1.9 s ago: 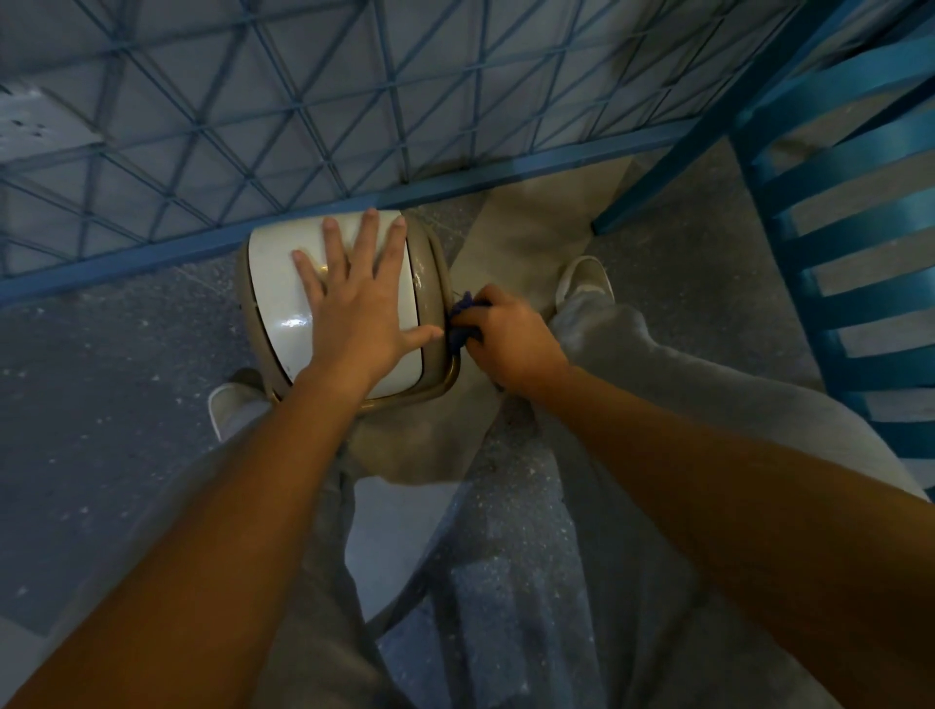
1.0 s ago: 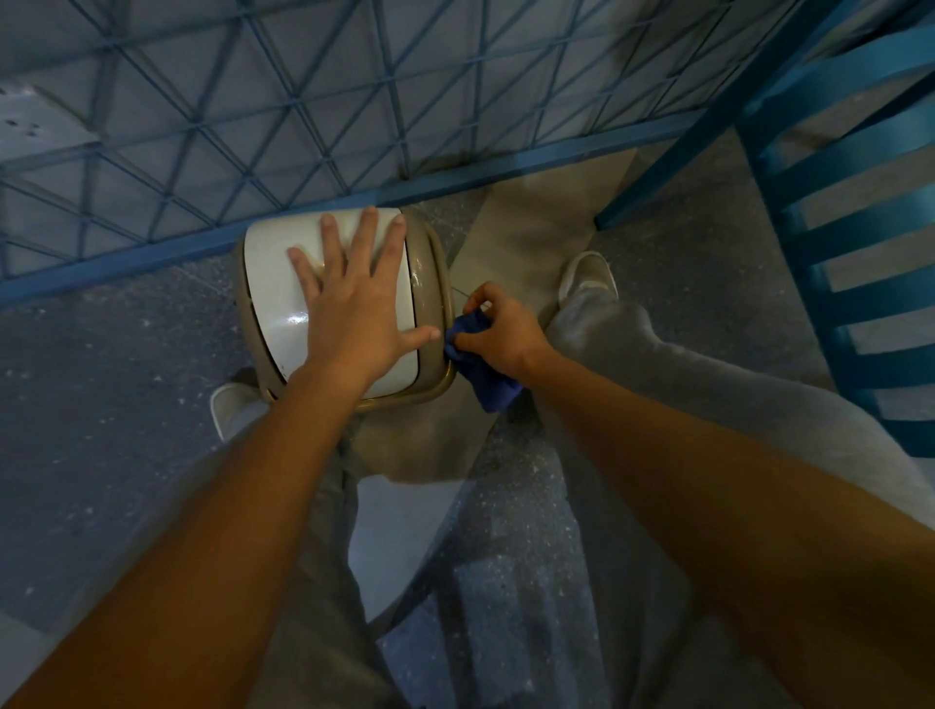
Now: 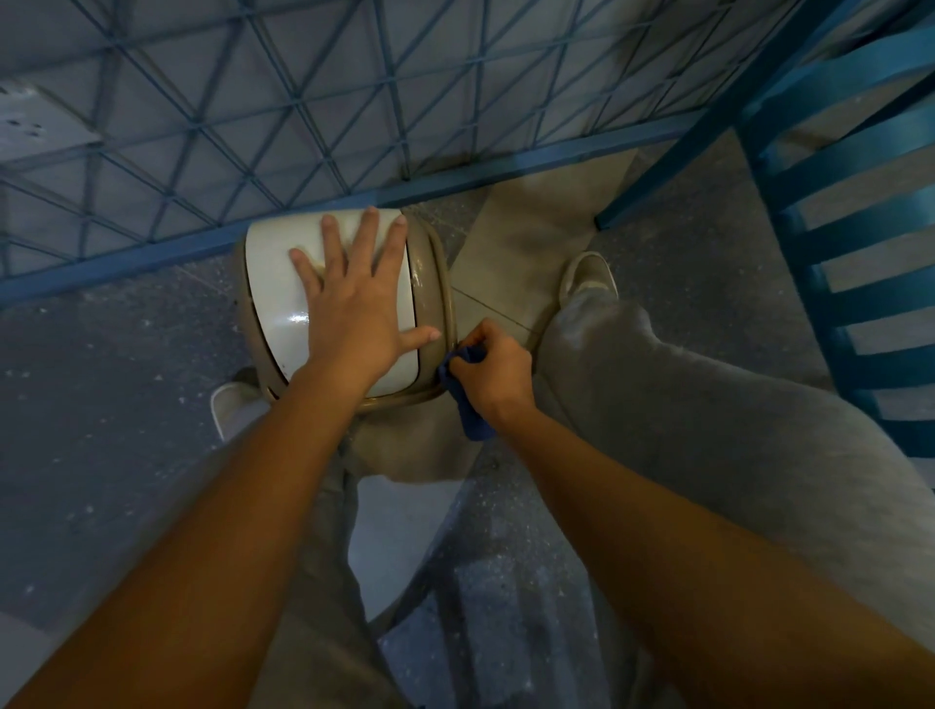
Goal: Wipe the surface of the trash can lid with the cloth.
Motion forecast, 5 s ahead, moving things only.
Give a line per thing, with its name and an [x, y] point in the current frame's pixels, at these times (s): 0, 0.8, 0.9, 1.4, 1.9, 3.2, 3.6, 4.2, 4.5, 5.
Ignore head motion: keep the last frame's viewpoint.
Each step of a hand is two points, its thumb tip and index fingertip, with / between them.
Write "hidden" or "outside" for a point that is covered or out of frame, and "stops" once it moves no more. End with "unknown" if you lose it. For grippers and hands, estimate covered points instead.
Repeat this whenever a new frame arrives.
blue cloth: [466, 392] [473, 291] [468, 278] [471, 308] [456, 281] [466, 316] [462, 272] [453, 299] [370, 342] [192, 319]
brown trash can with white lid: [343, 310] [343, 305] [342, 305] [344, 306] [341, 305] [339, 301] [340, 300] [313, 309] [313, 309] [308, 321]
left hand: [439, 324]/[397, 209] [435, 322]/[396, 208] [436, 323]/[395, 207] [438, 320]/[394, 207] [437, 321]/[393, 206] [436, 310]/[387, 200] [439, 307]/[387, 198] [486, 312]/[439, 252] [362, 329]/[357, 321] [201, 330]/[169, 319]
right hand: [457, 360]/[464, 353] [448, 239]/[453, 234] [443, 222]/[450, 217] [448, 261]/[450, 259] [450, 287]/[445, 285] [451, 277]/[446, 276] [458, 231]/[462, 231] [479, 257]/[462, 261] [391, 292]/[384, 296] [301, 350]/[254, 262]

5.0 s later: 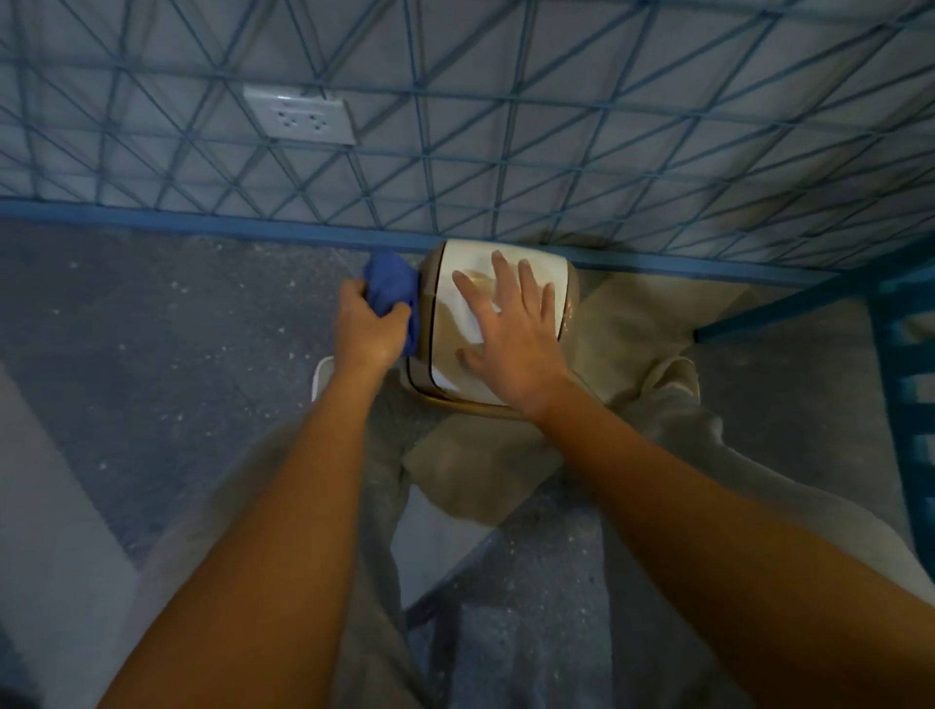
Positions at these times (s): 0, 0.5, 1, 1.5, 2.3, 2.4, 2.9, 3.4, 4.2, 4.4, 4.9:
blue cloth: [392, 292] [455, 317] [479, 345] [514, 428] [508, 374] [515, 385] [573, 424] [535, 425] [531, 412] [515, 395] [523, 403]
brown trash can with white lid: [492, 325] [547, 330] stops
left hand: [398, 303]/[373, 286] [461, 321]/[447, 310] [474, 329]/[460, 317] [514, 414]/[496, 407] [486, 356]/[471, 368] [489, 366]/[475, 377] [559, 401]/[544, 404] [521, 405]/[513, 414] [513, 390]/[504, 401] [492, 379]/[481, 387] [507, 385]/[501, 397]
right hand: [462, 345]/[461, 268] [518, 340]/[511, 263] [497, 321]/[492, 247] stops

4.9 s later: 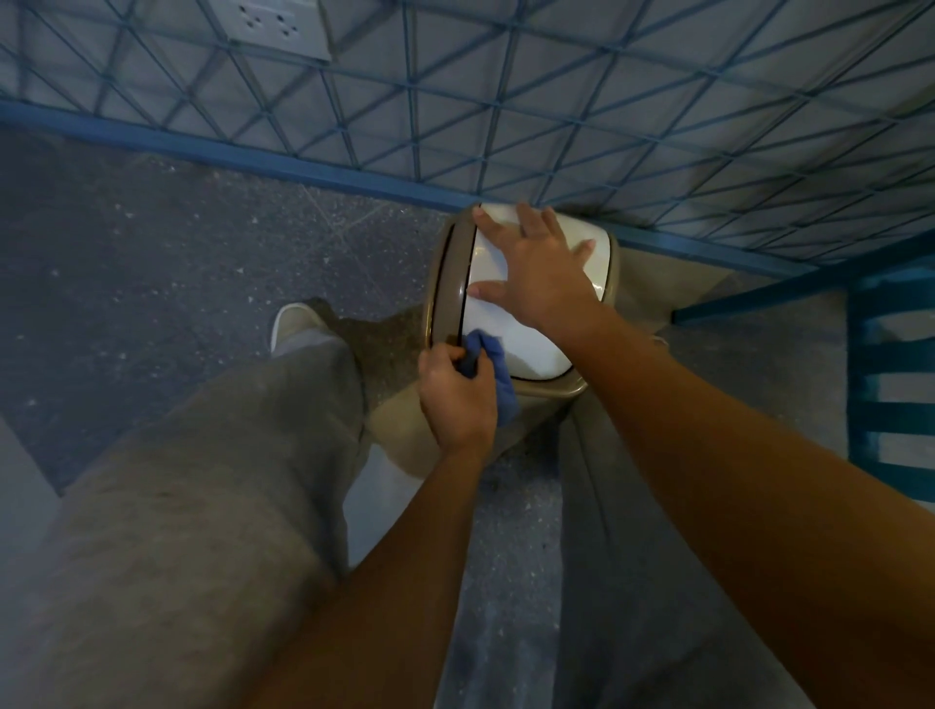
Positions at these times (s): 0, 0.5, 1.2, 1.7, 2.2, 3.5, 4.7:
blue cloth: [492, 370] [429, 382] [484, 396] [447, 384] [490, 406] [482, 405] [468, 403]
left hand: [478, 350]/[469, 362] [422, 374]/[409, 371] [479, 377]/[465, 385] [434, 362]/[421, 363] [479, 385]/[468, 390] [458, 384]/[451, 400] [449, 378]/[436, 380]
right hand: [471, 282]/[478, 198] [442, 277]/[478, 205] [450, 292]/[480, 205] [451, 294]/[480, 205] [454, 303]/[477, 212] stops

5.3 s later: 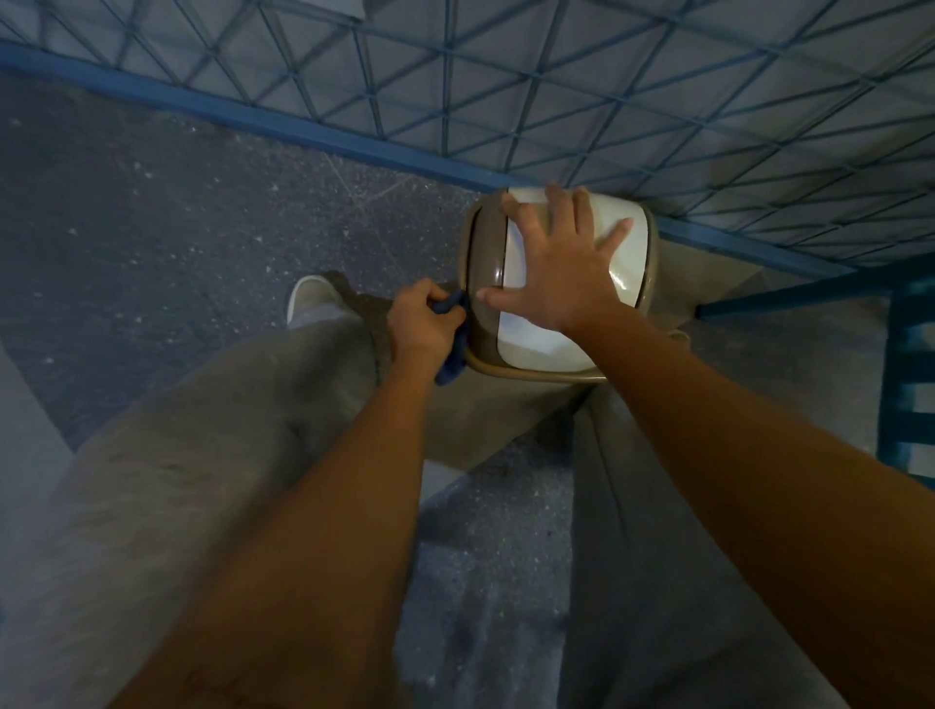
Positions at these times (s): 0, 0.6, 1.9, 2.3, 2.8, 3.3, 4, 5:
blue cloth: [453, 339] [449, 296] [450, 262] [454, 360] [449, 299] [459, 238] [472, 365] [457, 293]
left hand: [455, 303]/[449, 309] [458, 263]/[453, 260] [462, 235]/[461, 236] [460, 320]/[456, 331] [459, 259]/[457, 264] [466, 206]/[464, 210] [469, 360]/[472, 373] [457, 278]/[455, 282]

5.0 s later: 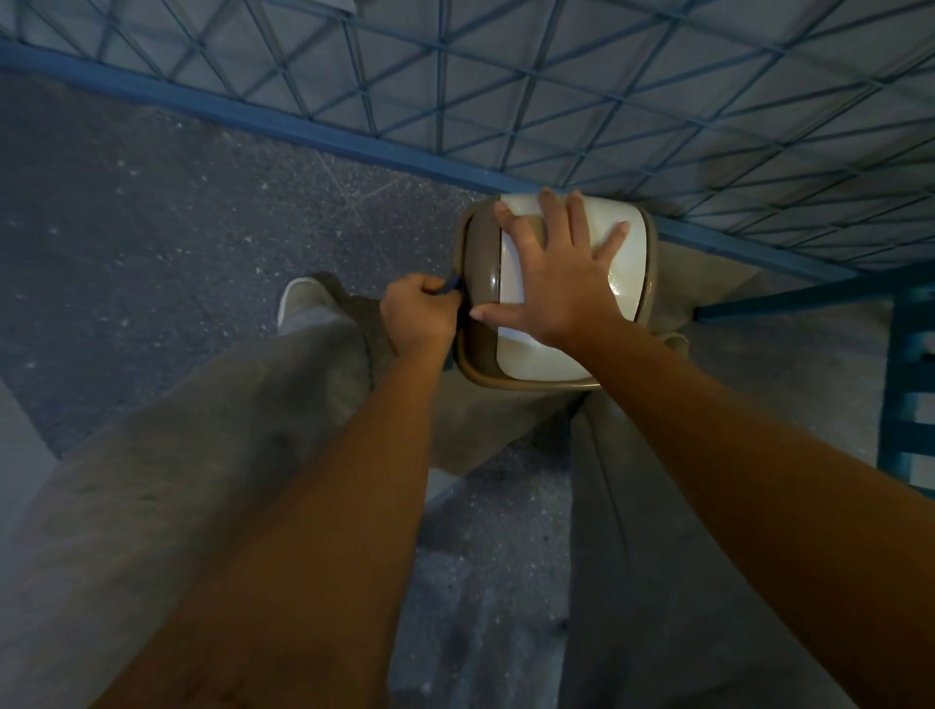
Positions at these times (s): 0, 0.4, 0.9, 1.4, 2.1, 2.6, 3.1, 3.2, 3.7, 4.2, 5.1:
blue cloth: [451, 300] [453, 253] [410, 241] [484, 252] [515, 270] [476, 221] [497, 290] [482, 310] [621, 300] [643, 316] [586, 399]
brown trash can with white lid: [555, 291] [554, 289] [552, 293] [566, 293] [566, 293] [556, 293] [559, 295] [559, 295] [567, 296] [561, 301] [536, 266]
left hand: [452, 284]/[450, 288] [457, 220]/[458, 224] [413, 193]/[405, 210] [488, 199]/[477, 206] [519, 230]/[514, 251] [472, 212]/[465, 178] [475, 295]/[496, 279] [476, 286]/[487, 280] [521, 274]/[528, 255] [509, 290]/[500, 266] [582, 310]/[529, 224]
right hand: [474, 303]/[503, 194] [475, 304]/[501, 195] [473, 306]/[505, 195] [500, 230]/[529, 166] [549, 222]/[518, 240] [499, 280]/[517, 194] [509, 285]/[516, 196] [521, 272]/[530, 194] [636, 283]/[640, 256] [656, 291]/[654, 281] [582, 366]/[654, 296]

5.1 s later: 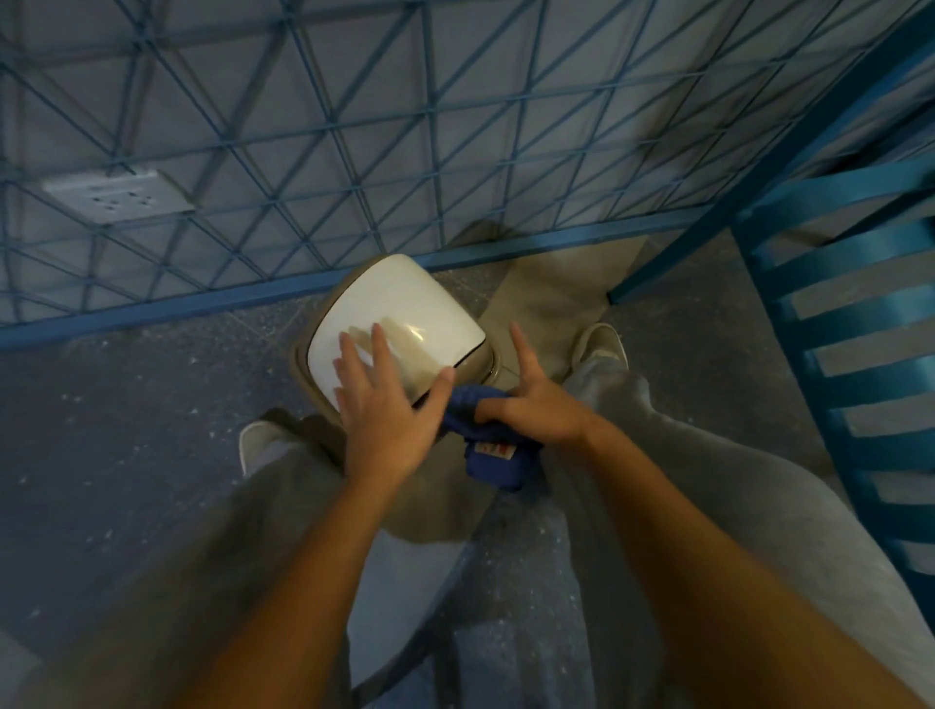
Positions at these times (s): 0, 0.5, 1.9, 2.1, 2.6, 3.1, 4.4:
blue cloth: [491, 436] [472, 482] [455, 361] [448, 421] [452, 342] [445, 429] [441, 463]
brown trash can with white lid: [393, 348] [378, 362] [359, 369] [360, 372] [358, 367] [360, 369] [367, 371]
left hand: [445, 367]/[373, 318] [429, 393]/[363, 344] [419, 415]/[338, 347] [419, 414]/[339, 347] [417, 411]/[337, 342] [416, 403]/[336, 342] [439, 392]/[343, 345]
right hand: [469, 411]/[513, 323] [453, 467]/[460, 368] [448, 342]/[462, 331] [441, 404]/[455, 393] [441, 329]/[454, 317] [439, 418]/[449, 414] [446, 439]/[452, 444]

